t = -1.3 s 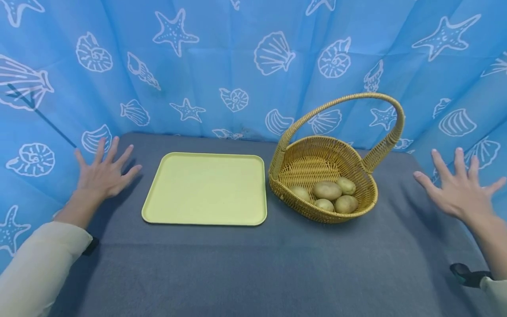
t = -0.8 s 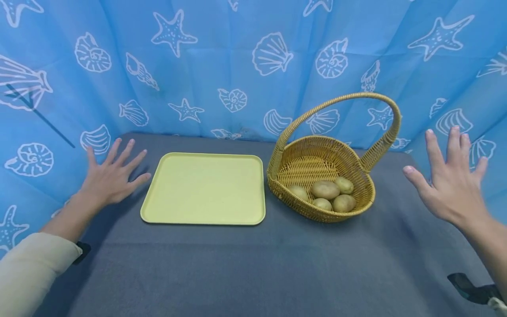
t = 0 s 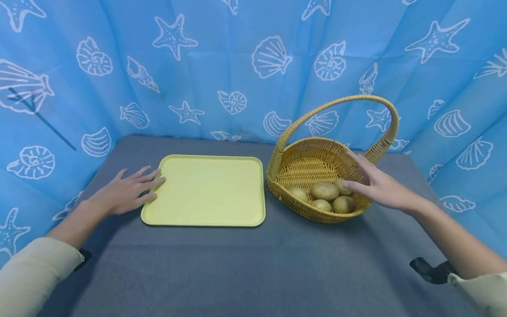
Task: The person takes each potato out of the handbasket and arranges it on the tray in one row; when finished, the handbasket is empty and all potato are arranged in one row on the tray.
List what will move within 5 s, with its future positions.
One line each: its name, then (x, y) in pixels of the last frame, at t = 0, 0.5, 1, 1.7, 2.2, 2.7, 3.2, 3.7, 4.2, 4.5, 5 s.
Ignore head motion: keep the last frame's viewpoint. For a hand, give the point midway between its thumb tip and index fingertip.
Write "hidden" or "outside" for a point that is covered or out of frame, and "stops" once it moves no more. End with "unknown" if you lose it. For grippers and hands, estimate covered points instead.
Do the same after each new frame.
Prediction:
small yellowish potato: (343, 187) (343, 187) (343, 187) (339, 186) (336, 186) (333, 185) (323, 171) (281, 187) (214, 197) (180, 207) (158, 210)
right hand: (351, 164) (348, 159) (349, 157) (342, 172) (337, 175) (334, 178) (326, 166) (285, 180) (215, 192) (179, 204) (154, 207)

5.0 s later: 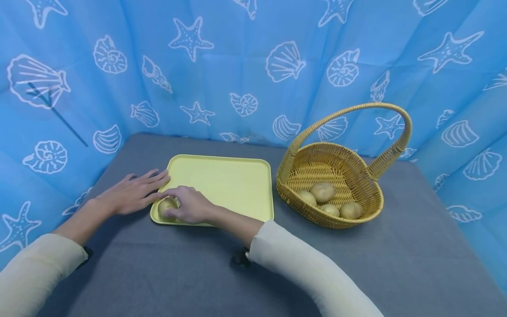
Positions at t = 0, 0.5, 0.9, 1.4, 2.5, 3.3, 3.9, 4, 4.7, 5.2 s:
brown oval potato: (351, 210) (351, 210) (351, 210) (351, 210) (351, 210) (352, 210) (344, 203) (337, 201) (240, 205) (197, 209)
right hand: (165, 206) (170, 206) (169, 207) (207, 215) (353, 202) (354, 210) (343, 200) (337, 198) (243, 200) (201, 205)

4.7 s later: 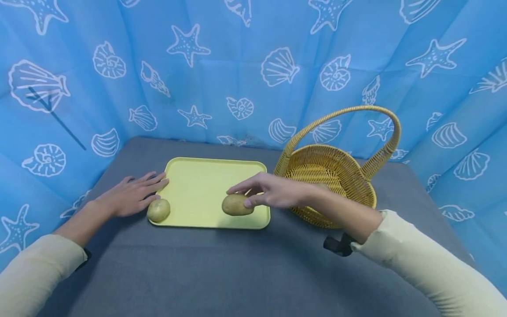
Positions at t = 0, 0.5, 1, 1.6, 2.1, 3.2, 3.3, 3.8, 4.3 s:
brown oval potato: (237, 205) (195, 210) (181, 214) (184, 211) stops
right hand: (240, 200) (198, 206) (184, 211) (206, 213) (284, 205) (331, 187) (329, 187) (326, 189) (324, 189)

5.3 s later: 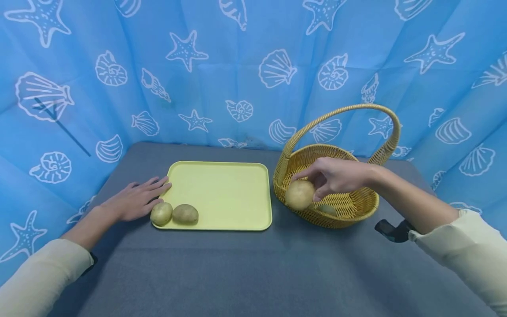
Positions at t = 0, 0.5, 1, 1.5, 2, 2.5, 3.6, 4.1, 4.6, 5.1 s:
large brown potato: (300, 195) (251, 205) (223, 215) (213, 216) stops
small round potato: (326, 210) (326, 210) (326, 210) (326, 210) (326, 210) (326, 210) (326, 210) (321, 209) (322, 205) (309, 191)
right hand: (306, 193) (258, 204) (229, 217) (221, 222) (242, 223) (302, 200) (328, 210) (328, 210) (327, 205) (312, 190)

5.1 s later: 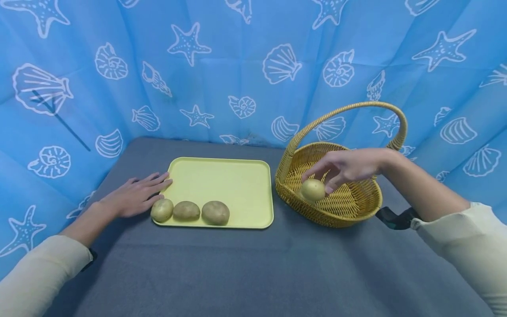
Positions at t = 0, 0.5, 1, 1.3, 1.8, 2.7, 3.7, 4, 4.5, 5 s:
small round potato: (313, 190) (272, 206) (240, 216) (240, 216) (237, 215) (238, 211) stops
right hand: (316, 190) (276, 204) (246, 215) (245, 216) (244, 213) (264, 206) (310, 195) (312, 198) (311, 199) (316, 194)

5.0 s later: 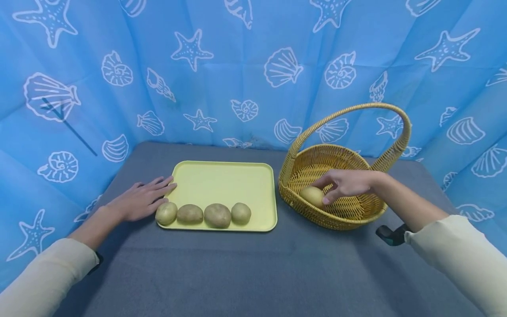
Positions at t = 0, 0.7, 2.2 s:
pale oval potato: (313, 196) (299, 200) hidden
right hand: (319, 197) (305, 199) unknown

